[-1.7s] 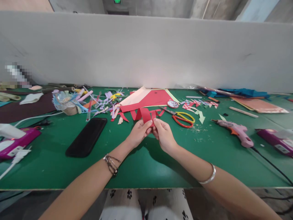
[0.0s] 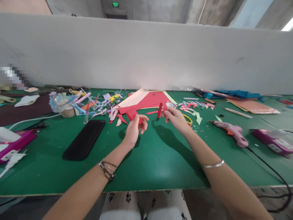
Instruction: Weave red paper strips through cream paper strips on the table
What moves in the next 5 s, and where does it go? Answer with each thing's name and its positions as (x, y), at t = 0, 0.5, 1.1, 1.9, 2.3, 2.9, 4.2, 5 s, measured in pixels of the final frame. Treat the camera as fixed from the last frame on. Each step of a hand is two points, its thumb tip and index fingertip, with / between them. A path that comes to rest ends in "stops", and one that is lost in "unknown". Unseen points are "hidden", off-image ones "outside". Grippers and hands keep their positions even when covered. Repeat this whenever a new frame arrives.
long red paper strip: (131, 113) (163, 139) (157, 139) (167, 156) (165, 154) stops
thin curled red paper offcut: (160, 110) (172, 111) (168, 110) stops
left hand: (141, 113)/(147, 121) (163, 159)/(146, 172) (144, 135)/(149, 129) (144, 161)/(142, 164) (140, 160)/(141, 166) (140, 156)/(137, 163) (138, 156)/(135, 163) (145, 159)/(145, 162)
right hand: (163, 111)/(164, 114) (188, 108)/(188, 100) (172, 140)/(165, 144) (157, 160)/(156, 161) (154, 161)/(154, 163) (151, 156)/(154, 158) (151, 156)/(156, 158) (151, 159)/(153, 162)

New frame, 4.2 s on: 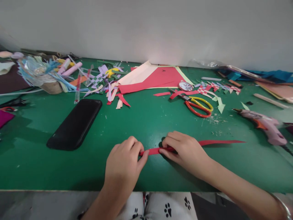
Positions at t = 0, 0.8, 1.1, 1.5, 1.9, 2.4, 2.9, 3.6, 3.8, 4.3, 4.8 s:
long red paper strip: (176, 147) (178, 148) (179, 147) (179, 147) (179, 146) (180, 146) (181, 148) (177, 155) (175, 155) (177, 155) (173, 155)
left hand: (144, 149)/(140, 156) (153, 153)/(153, 156) (155, 154)/(151, 160) (152, 151)/(147, 160) (152, 150)/(148, 158) (141, 159)/(145, 152) (178, 188)/(167, 157) (178, 197)/(166, 159) (178, 196)/(165, 160) (173, 185)/(166, 160) (181, 190)/(172, 158)
right hand: (160, 149)/(166, 151) (162, 154)/(163, 156) (167, 151)/(169, 154) (166, 149)/(173, 152) (165, 149)/(172, 151) (165, 149)/(174, 152) (179, 146)/(181, 151) (173, 153)/(179, 157) (173, 153)/(180, 157) (183, 151)/(188, 155) (193, 152)/(196, 156)

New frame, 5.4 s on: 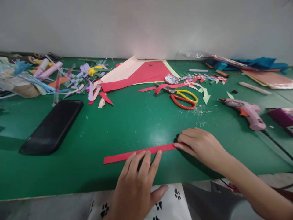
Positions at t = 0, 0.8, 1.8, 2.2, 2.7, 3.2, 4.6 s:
left hand: (166, 182)/(160, 153) (157, 153)/(155, 155) (142, 150)/(136, 159) (116, 154)/(114, 160) (176, 181)/(170, 155) (181, 184)/(171, 151) (189, 180)/(177, 149)
right hand: (175, 143)/(182, 147) (170, 150)/(169, 151) (165, 146)/(172, 149) (165, 146)/(172, 149) (165, 147)/(172, 149) (188, 144)/(188, 147) (193, 140)/(196, 144)

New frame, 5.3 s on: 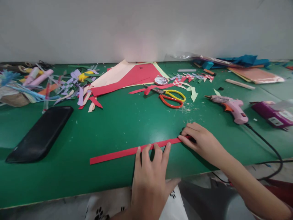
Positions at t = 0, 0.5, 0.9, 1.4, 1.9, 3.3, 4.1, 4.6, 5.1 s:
long red paper strip: (146, 147) (146, 146) (146, 146) (147, 146) (149, 145) (145, 147) (144, 145) (143, 145) (140, 148)
left hand: (177, 176)/(168, 144) (180, 177)/(166, 145) (169, 178)/(160, 145) (167, 177)/(160, 146) (169, 177)/(161, 145) (111, 185)/(109, 156) (105, 184)/(109, 156) (105, 185)/(107, 156) (119, 166)/(119, 143)
right hand: (178, 136)/(183, 141) (178, 135)/(184, 141) (180, 136)/(186, 141) (184, 134)/(190, 141) (190, 132)/(190, 135) (157, 175)/(156, 143) (152, 168)/(152, 141) (181, 152)/(179, 131) (169, 148)/(161, 135)

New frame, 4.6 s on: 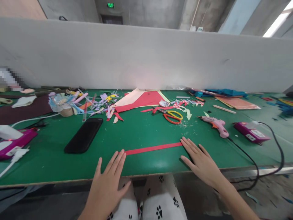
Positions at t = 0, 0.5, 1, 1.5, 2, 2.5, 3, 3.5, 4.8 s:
long red paper strip: (152, 149) (151, 149) (151, 147) (155, 144) (137, 138) (136, 149) (133, 139) (133, 138) (148, 144)
left hand: (125, 177)/(126, 155) (138, 159)/(137, 144) (143, 146)/(143, 149) (150, 142)/(144, 153) (129, 138)/(123, 147) (142, 144)/(140, 150) (146, 138)/(145, 144) (124, 134)/(123, 139) (143, 145)/(141, 158)
right hand: (181, 156)/(178, 141) (171, 151)/(166, 142) (158, 148)/(159, 148) (155, 143)/(153, 146) (179, 131)/(178, 136) (149, 138)/(157, 145) (151, 138)/(155, 141) (162, 137)/(169, 142) (155, 142)/(155, 147)

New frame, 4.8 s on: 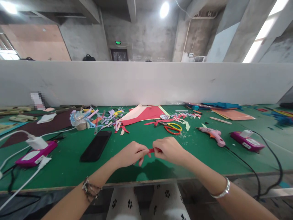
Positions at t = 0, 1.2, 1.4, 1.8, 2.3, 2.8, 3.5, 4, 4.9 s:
long red paper strip: (152, 150) (149, 146) (156, 140) (148, 148) (149, 149) (138, 147) (131, 148) (158, 129) (153, 145)
left hand: (148, 151)/(146, 163) (127, 143)/(126, 149) (106, 139)/(104, 144) (143, 148)/(139, 152) (148, 149)/(141, 155) (136, 147)/(131, 150) (143, 144)/(141, 150) (117, 139)/(115, 145) (150, 145)/(145, 154)
right hand: (157, 149)/(157, 154) (160, 145)/(165, 152) (171, 140)/(177, 147) (156, 145)/(159, 149) (154, 149)/(155, 153) (176, 133)/(173, 136) (150, 146)/(155, 151) (171, 136)/(173, 142) (161, 144)/(161, 148)

